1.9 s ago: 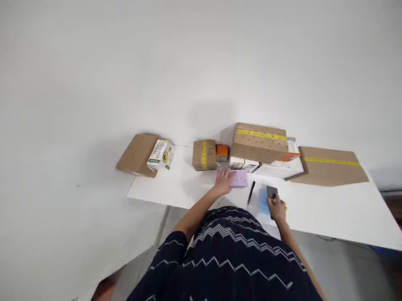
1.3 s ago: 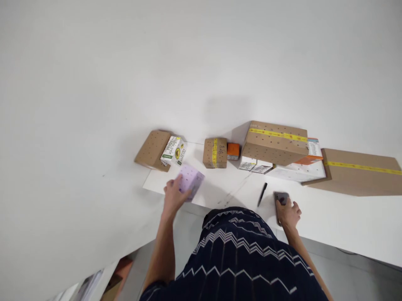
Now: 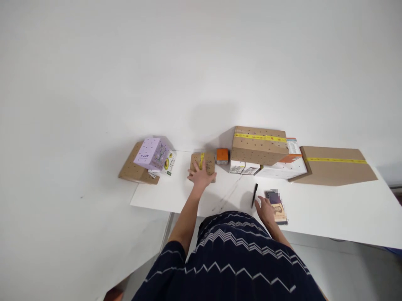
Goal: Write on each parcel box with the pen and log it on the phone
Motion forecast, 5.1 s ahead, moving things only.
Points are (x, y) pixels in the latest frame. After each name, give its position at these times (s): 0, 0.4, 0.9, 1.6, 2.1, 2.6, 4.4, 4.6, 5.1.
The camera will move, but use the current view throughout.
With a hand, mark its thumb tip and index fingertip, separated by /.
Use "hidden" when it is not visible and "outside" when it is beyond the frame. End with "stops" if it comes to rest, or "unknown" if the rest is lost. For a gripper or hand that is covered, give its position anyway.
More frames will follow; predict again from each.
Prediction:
small cardboard box with yellow tape: (202, 166) (219, 186) (230, 186) (231, 196) (235, 187) (234, 188) (237, 191) (237, 184) (237, 185)
left hand: (217, 173)/(203, 161) (231, 203)/(222, 183) (210, 181)/(210, 181) (213, 189)/(215, 189) (215, 186)/(218, 189) (220, 184)/(221, 182) (220, 182)/(224, 184) (218, 182)/(222, 185) (221, 185)/(221, 187)
right hand: (256, 200)/(258, 196) (254, 196)/(256, 196) (253, 184)/(247, 184) (250, 188)/(245, 194) (260, 185)/(249, 186) (255, 185)/(248, 185) unknown

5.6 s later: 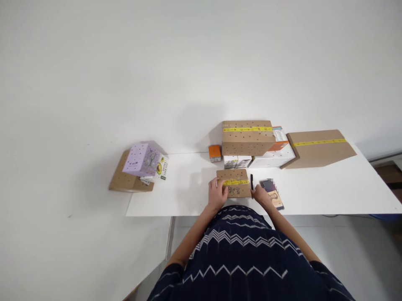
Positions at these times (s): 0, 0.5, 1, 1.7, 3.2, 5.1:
smartphone: (272, 193) (272, 193) (272, 193) (272, 193) (272, 193) (233, 194)
black pen: (252, 185) (269, 181) (244, 175) (240, 177) (251, 180) hidden
left hand: (226, 188)/(225, 181) (238, 190)/(241, 185) (237, 189)/(238, 189) stops
right hand: (250, 191)/(253, 189) (257, 179)/(260, 179) (236, 173)/(235, 173) (233, 173)/(232, 175) (251, 188)/(254, 191) (238, 184)/(224, 187)

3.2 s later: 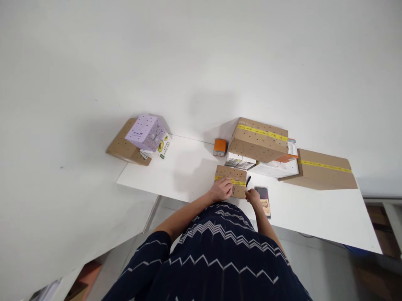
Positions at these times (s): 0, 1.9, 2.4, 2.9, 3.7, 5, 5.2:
smartphone: (263, 201) (232, 193) (232, 193) (239, 190) (263, 196) stops
small cardboard box with yellow tape: (231, 181) hidden hidden (224, 175) (187, 164) (173, 146) (173, 146)
small orange box: (220, 147) (220, 147) (220, 147) (220, 147) (220, 147) (220, 153) (217, 176)
right hand: (245, 191)/(246, 194) (238, 184)/(223, 182) (238, 184)/(223, 182) (246, 183)/(231, 179) (258, 194)/(268, 190) (253, 191)/(257, 187) (243, 188)/(243, 184)

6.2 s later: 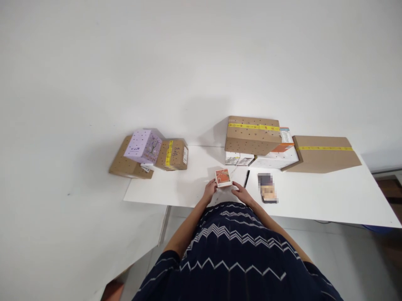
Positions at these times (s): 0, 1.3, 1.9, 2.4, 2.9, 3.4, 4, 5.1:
black pen: (246, 179) (246, 179) (246, 179) (246, 179) (246, 180) (257, 179) (242, 172) (239, 171)
left hand: (217, 183)/(216, 178) (224, 187)/(224, 178) (226, 189)/(228, 182) (225, 183)/(228, 179) (223, 182)/(222, 176) (228, 184)/(230, 176) stops

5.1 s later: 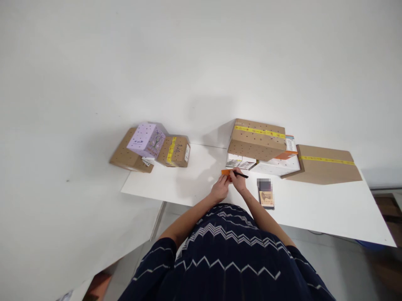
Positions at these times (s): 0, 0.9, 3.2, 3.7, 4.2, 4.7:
smartphone: (266, 193) (266, 193) (233, 190) (233, 190) (241, 188) (270, 198)
black pen: (239, 174) (246, 184) stops
right hand: (231, 171)/(231, 172) (242, 189)/(245, 190) (239, 183)/(224, 182) (239, 183)/(224, 183) (247, 182)/(234, 179) (265, 197)/(272, 193)

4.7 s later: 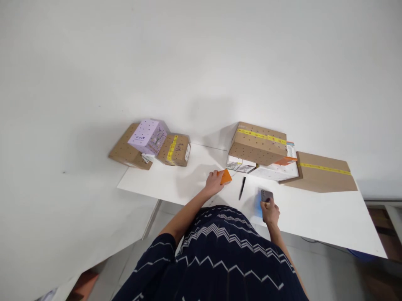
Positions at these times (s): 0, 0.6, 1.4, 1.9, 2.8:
small orange box: (224, 177) (196, 149) stops
long dotted cardboard box with yellow tape: (259, 144) (259, 144) (252, 146) (218, 170) (223, 181)
left hand: (226, 182)/(222, 171) (202, 151)/(193, 148) (230, 158)/(227, 141) (192, 175)/(194, 168) (198, 176)/(202, 176)
right hand: (263, 202)/(270, 198) (263, 199)/(270, 196) (266, 170)/(272, 161) (239, 196)/(240, 189) (241, 200)/(239, 189)

